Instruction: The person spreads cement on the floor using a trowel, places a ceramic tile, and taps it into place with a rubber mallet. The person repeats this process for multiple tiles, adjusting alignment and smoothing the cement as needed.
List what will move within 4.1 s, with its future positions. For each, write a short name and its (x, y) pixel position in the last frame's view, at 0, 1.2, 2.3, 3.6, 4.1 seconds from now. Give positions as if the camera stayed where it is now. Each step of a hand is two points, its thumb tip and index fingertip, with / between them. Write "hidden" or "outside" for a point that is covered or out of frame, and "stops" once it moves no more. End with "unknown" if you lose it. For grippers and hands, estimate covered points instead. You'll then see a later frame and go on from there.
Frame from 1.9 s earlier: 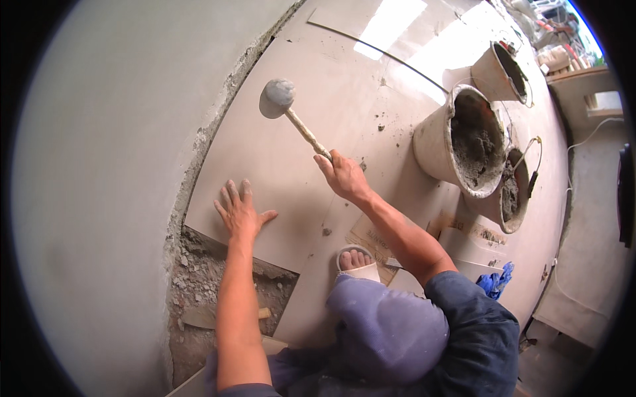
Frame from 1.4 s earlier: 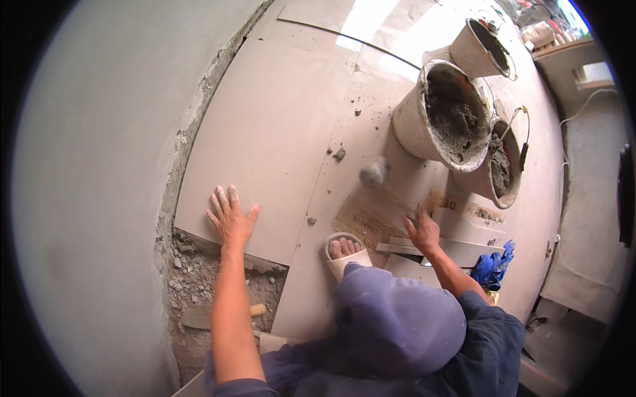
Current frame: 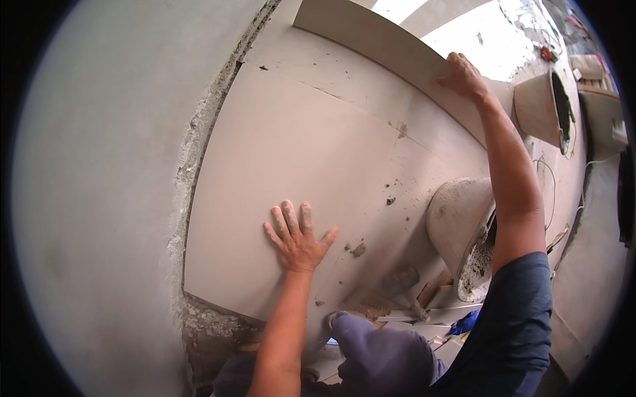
long narrow tile strip: (397, 55) hidden (501, 351) (378, 257) (368, 232)
left hand: (333, 229)/(304, 202) (320, 247)/(305, 217) (370, 273)/(352, 238) (290, 292)/(273, 279) (297, 299)/(275, 277)
right hand: (437, 81)/(447, 59) (597, 310)/(604, 298) (478, 372)/(482, 366) (399, 264)/(412, 253) (389, 246)/(405, 237)

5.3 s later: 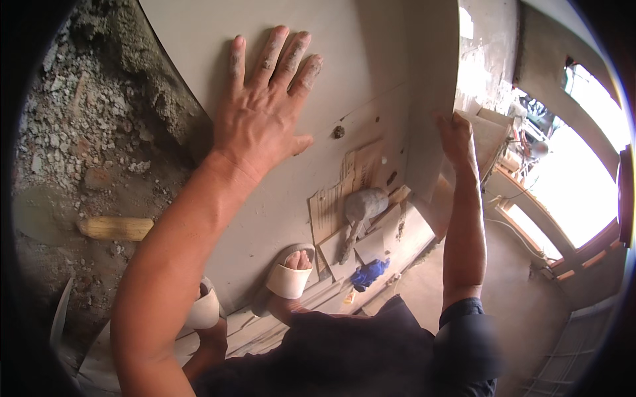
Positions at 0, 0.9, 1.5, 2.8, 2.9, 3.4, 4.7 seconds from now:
long narrow tile strip: (433, 69) (450, 285) (363, 278) (361, 263) (366, 264) (379, 264) (379, 264)
large beige ceramic tile: (278, 60) (278, 60) (278, 60) (278, 60) (278, 60) (278, 60) outside
left hand: (304, 135)/(316, 58) (247, 106)/(249, 39) (191, 121)/(181, 52) (231, 148)/(211, 70) (228, 134)/(211, 54) (233, 108)/(213, 93) (223, 148)/(228, 154)
right hand: (436, 116)/(438, 116) (422, 320)/(420, 316) (366, 280)/(365, 281) (347, 265)/(352, 269) (357, 262)/(362, 266) (336, 229)/(348, 222) (337, 237)/(342, 240)

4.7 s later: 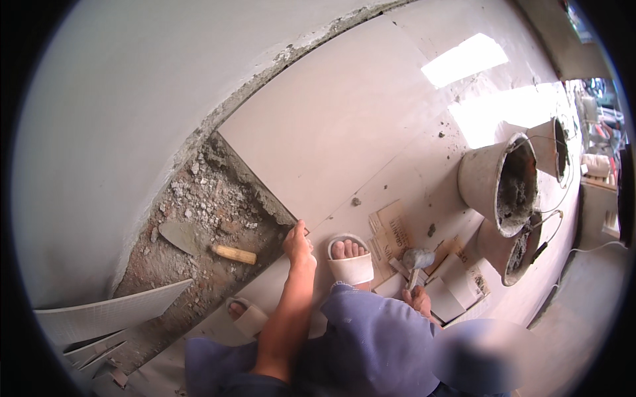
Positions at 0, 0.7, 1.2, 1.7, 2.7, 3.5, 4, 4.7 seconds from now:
large beige ceramic tile: (333, 119) (328, 113) (283, 121) (266, 60) (303, 34) (235, 79) (273, 54) (304, 36)
wooden-handled trowel: (201, 244) (201, 244) (201, 244) (201, 244) (201, 244) (201, 245) (237, 260) (539, 207)
left hand: (299, 221)/(304, 226) (288, 215)/(297, 223) (211, 193)/(230, 196) (179, 116)/(171, 113) (155, 106)/(153, 101) (184, 87)/(175, 82) (184, 90)/(177, 85) (162, 102)/(159, 96)
right hand: (405, 292)/(412, 296) (418, 147)/(409, 154) (428, 63)/(402, 66) outside/(397, 7) (465, 259)/(464, 264) (251, 268)/(245, 247) (275, 270)/(276, 252) (534, 221)/(534, 222)

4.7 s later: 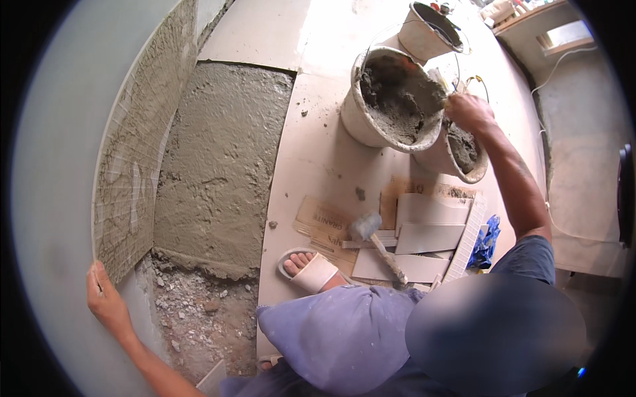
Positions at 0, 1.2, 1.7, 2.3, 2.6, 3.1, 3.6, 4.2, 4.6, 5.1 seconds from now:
large beige ceramic tile: (139, 149) (133, 165) (127, 176) (126, 177) (124, 179) (124, 185) (120, 190) (128, 181) (138, 151) (138, 156)
wooden-handled trowel: (433, 96) (283, 93) (230, 106) (247, 87) (232, 89) (258, 90) (258, 94) (230, 179) (419, 98) (402, 114)
left hand: (98, 266)/(96, 261) (100, 269)/(98, 267) (102, 273)/(100, 272) (102, 277)/(100, 276) (101, 278)/(100, 278) (101, 280)/(100, 279) (100, 281)/(98, 280) (97, 276)/(93, 272) (96, 269)/(91, 263) (98, 271)/(95, 265)
right hand: (449, 109)/(453, 108) (332, 123)/(335, 111) (231, 125)/(239, 123) (263, 94)/(266, 88) (256, 102)/(257, 93) (279, 99)/(282, 91) (291, 93)/(299, 90) (268, 192)/(275, 181) (456, 125)/(461, 120) (440, 126)/(447, 138)

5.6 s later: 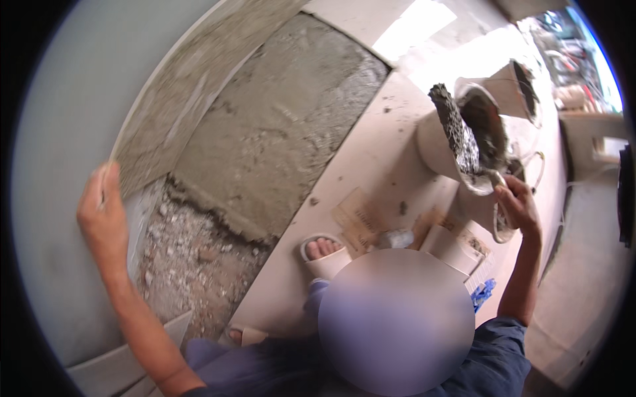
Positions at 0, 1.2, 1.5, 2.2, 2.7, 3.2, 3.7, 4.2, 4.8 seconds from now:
large beige ceramic tile: (194, 84) (152, 131) (156, 129) (150, 150) (145, 174) (151, 156) (154, 152) (167, 135) (162, 139)
wooden-handled trowel: (459, 139) (236, 135) (278, 76) (278, 150) (289, 194) (300, 159) (342, 105) (275, 205) (331, 129)
left hand: (111, 175)/(108, 168) (119, 166)/(112, 161) (116, 170)/(109, 168) (115, 166)/(108, 160) (116, 164)/(98, 153) (110, 162)/(102, 151) (113, 161)/(106, 149) (110, 160)/(103, 152) (111, 159)/(100, 150)
right hand: (495, 184)/(490, 183) (272, 139)/(269, 131) (312, 83)/(312, 79) (323, 144)/(317, 139) (331, 192)/(325, 178) (338, 194)/(328, 173) (363, 139)/(364, 121) (315, 233)/(311, 213) (356, 167)/(358, 148)

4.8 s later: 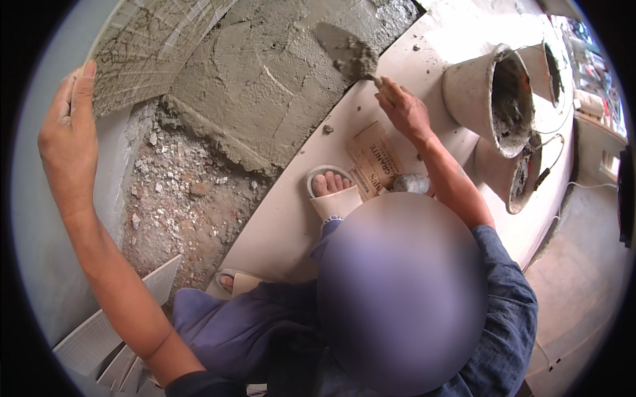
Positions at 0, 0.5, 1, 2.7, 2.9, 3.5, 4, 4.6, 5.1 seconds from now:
large beige ceramic tile: (154, 45) (156, 40) outside (174, 8) (178, 4) outside outside outside outside
wooden-handled trowel: (353, 57) (384, 25) (507, 78) (393, 13) (362, 39) (526, 110) (501, 105) (501, 103) (478, 82)
left hand: (88, 71)/(79, 69) (84, 73)/(78, 70) (81, 90)/(82, 82) (78, 98)/(78, 94) stops
right hand: (378, 100)/(381, 81) (389, 74)/(401, 59) (508, 145)/(512, 137) (412, 38)/(415, 53) (385, 67)/(390, 73) (538, 152)/(542, 150) (515, 139)/(519, 135) (512, 142)/(515, 140) (497, 138)/(490, 137)

